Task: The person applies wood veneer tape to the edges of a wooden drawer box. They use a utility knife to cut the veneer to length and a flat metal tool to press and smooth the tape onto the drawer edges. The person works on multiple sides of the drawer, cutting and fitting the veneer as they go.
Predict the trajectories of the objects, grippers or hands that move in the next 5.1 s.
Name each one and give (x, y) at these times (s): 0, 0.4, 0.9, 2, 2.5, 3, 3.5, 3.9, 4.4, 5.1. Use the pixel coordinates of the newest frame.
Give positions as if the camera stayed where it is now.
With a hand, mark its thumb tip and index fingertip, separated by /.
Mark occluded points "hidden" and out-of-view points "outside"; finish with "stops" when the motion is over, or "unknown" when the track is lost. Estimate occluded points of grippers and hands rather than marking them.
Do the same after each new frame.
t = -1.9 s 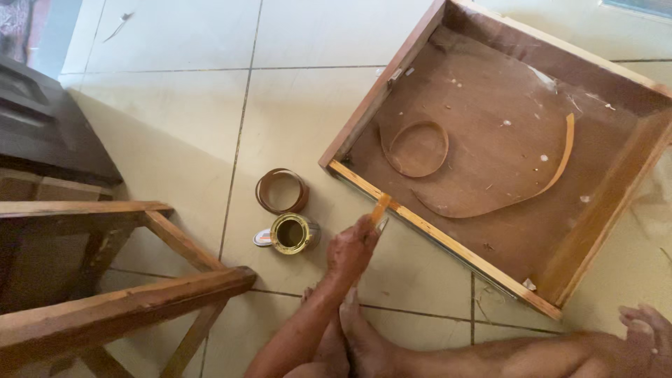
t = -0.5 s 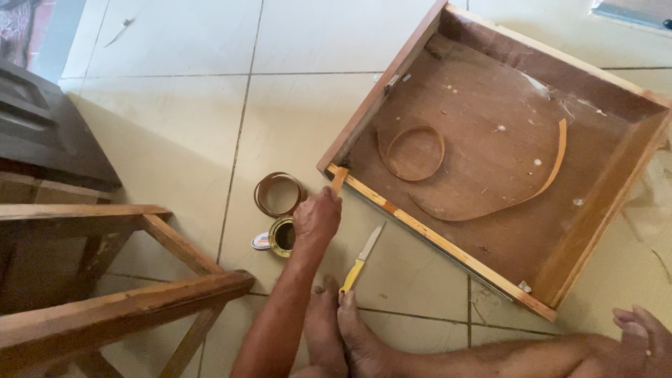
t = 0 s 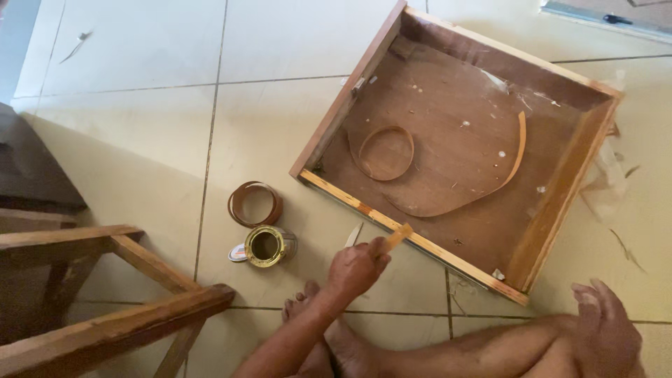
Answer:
short flat spreader strip: (394, 240) (355, 219) (370, 230) (397, 248) (391, 234) (394, 250) (405, 254) (399, 253) (380, 236) (377, 241)
left hand: (387, 257)/(381, 244) (352, 238)/(346, 225) (369, 247)/(362, 244) (392, 266)/(386, 257) (383, 252)/(377, 243) (378, 261)/(385, 251) (389, 267)/(393, 257) (385, 267)/(391, 257) (367, 257)/(371, 249) (363, 263)/(371, 247)
right hand: (587, 294)/(595, 282) (558, 272)/(546, 280) (557, 272)/(529, 264) (541, 280)/(513, 265) (537, 281)/(511, 266) (528, 287)/(511, 267) (537, 283)/(509, 268) (548, 279)/(508, 267) (526, 281)/(490, 262) (514, 280)/(479, 262)

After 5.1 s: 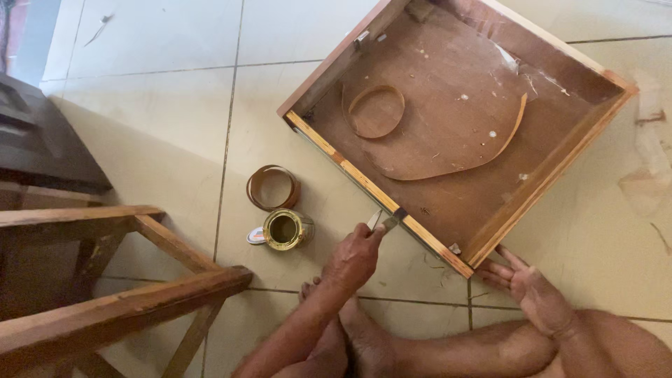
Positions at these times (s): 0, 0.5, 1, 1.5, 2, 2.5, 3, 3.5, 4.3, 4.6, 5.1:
short flat spreader strip: (388, 224) (403, 239) (397, 225) (382, 211) (410, 253) (273, 239) (276, 238) (276, 239) (267, 251) (271, 252) (262, 247)
left hand: (374, 246)/(382, 230) (384, 252)/(395, 236) (382, 242)/(387, 231) (368, 227)/(372, 218) (394, 265)/(401, 257) (261, 252)/(260, 246) (271, 241)/(270, 238) (270, 242)/(270, 236) (264, 271)/(261, 258) (266, 272)/(265, 260) (255, 261)/(262, 255)
right hand: (530, 262)/(496, 245) (530, 266)/(496, 246) (529, 264)/(495, 246) (529, 265)/(494, 246) (530, 263)/(496, 250) (521, 263)/(508, 256) (529, 259)/(504, 253) (527, 263)/(496, 251) (528, 267)/(501, 255) (525, 267)/(502, 256) (520, 266)/(492, 245)

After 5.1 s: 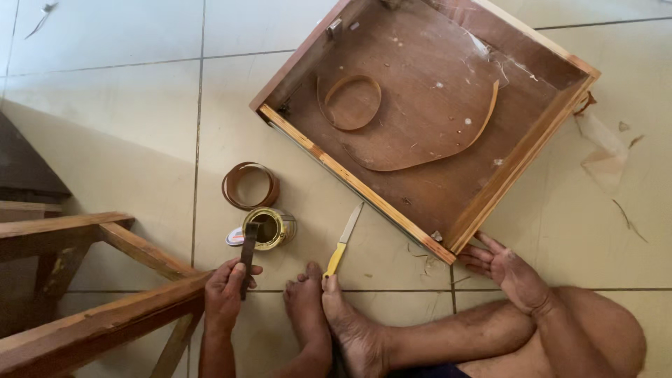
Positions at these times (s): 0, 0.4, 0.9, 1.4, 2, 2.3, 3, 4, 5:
shallow wooden drawer box: (425, 110) (430, 120) (433, 120) (431, 116) (437, 116) (437, 114) stops
short flat spreader strip: (248, 252) (256, 254) (260, 261) (327, 257) (390, 236) (411, 249) (442, 263) (402, 238) (404, 245)
left hand: (241, 267)/(248, 260) (248, 271)/(251, 261) (250, 271)/(263, 271) (320, 266)/(326, 255) (382, 253)/(381, 237) (399, 264)/(400, 249) (423, 278)/(431, 260) (388, 249)/(393, 237) (389, 257)/(392, 243)
right hand: (501, 250)/(473, 232) (415, 256)/(380, 255) (505, 248)/(486, 242) (501, 259)/(475, 237) (514, 247)/(476, 233) stops

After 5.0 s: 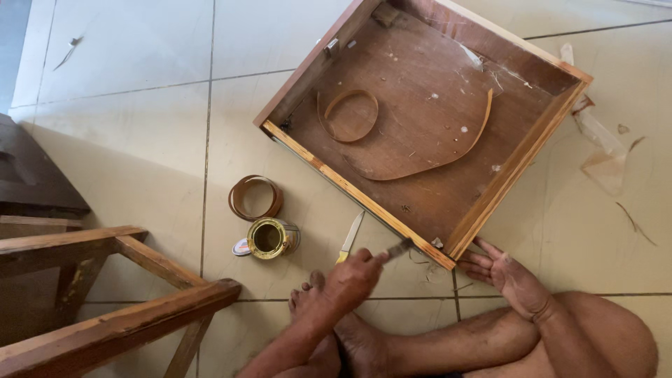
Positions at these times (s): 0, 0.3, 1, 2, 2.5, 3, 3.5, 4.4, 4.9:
shallow wooden drawer box: (422, 119) (418, 117) (406, 113) (398, 118) (398, 118) (394, 111) (375, 112) (385, 168) (396, 157)
short flat spreader strip: (395, 251) (392, 247) (398, 240) (424, 246) (372, 253) (282, 235) (258, 246) (245, 247) (245, 247)
left hand: (379, 263)/(383, 249) (370, 260)/(374, 246) (375, 255)/(387, 241) (408, 269)/(413, 252) (336, 285)/(336, 266) (254, 261)/(244, 250) (267, 262)/(263, 250) (331, 220)/(333, 216) (284, 224)/(285, 208)
right hand: (502, 253)/(473, 236) (499, 249)/(471, 234) (498, 238)/(469, 229) (496, 231)/(486, 224) (501, 237)/(497, 197) (496, 201)/(463, 172) (479, 186)/(450, 165) (459, 274)/(439, 242) (398, 281)/(390, 242)

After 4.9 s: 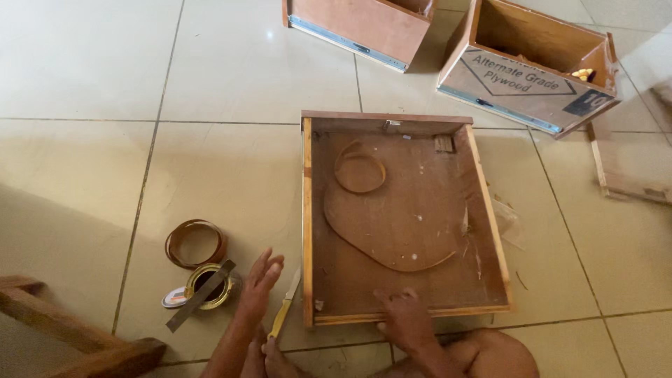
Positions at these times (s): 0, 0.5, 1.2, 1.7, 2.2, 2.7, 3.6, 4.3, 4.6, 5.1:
shallow wooden drawer box: (401, 213) (400, 215) (411, 199) (421, 198) (402, 187) (414, 195) (415, 207) (397, 200) (395, 195) (389, 205)
left hand: (275, 266)/(270, 252) (266, 306)/(266, 301) (283, 283)/(285, 285) (273, 231)/(280, 233) (303, 248)/(310, 243) (299, 222)/(305, 218) (289, 324)/(280, 303) (267, 342)/(262, 326) (278, 356)/(273, 337) (276, 368)/(271, 351)
right hand: (380, 328)/(374, 290) (466, 226)/(494, 211) (448, 268)/(472, 267) (492, 237)/(513, 240) (455, 238)/(462, 238) (439, 280)/(464, 282) (425, 310)/(427, 291) (378, 282)/(387, 263) (371, 263)/(379, 256) (367, 270)/(374, 263)

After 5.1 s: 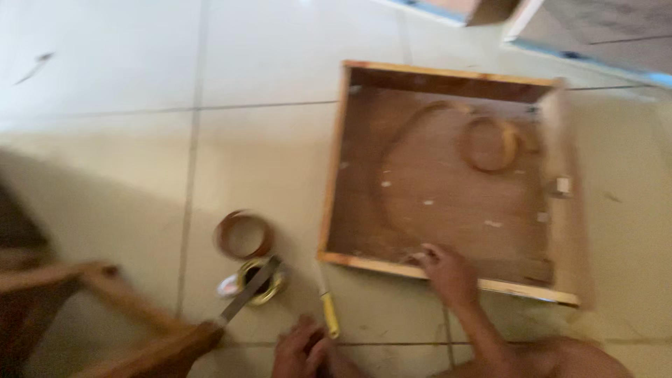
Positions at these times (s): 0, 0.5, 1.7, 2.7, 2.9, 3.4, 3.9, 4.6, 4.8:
shallow wooden drawer box: (452, 181) (576, 212) stops
roll of wood veneer tape: (244, 235) (244, 235) (349, 221) (474, 321) (501, 333) outside (378, 297) outside (605, 342)
left hand: (324, 343)/(318, 327) (319, 338)/(315, 326) (349, 268)/(349, 254) (387, 306)/(393, 300) (376, 325)/(380, 317) (250, 264)/(260, 258) (351, 299)/(358, 284) (261, 247)/(260, 237) (325, 238)/(327, 234)
right hand: (421, 253)/(428, 244) (413, 302)/(404, 280) (432, 318)/(436, 274) (524, 328)/(520, 293) (554, 333)/(539, 306) outside outside outside outside/(579, 375)

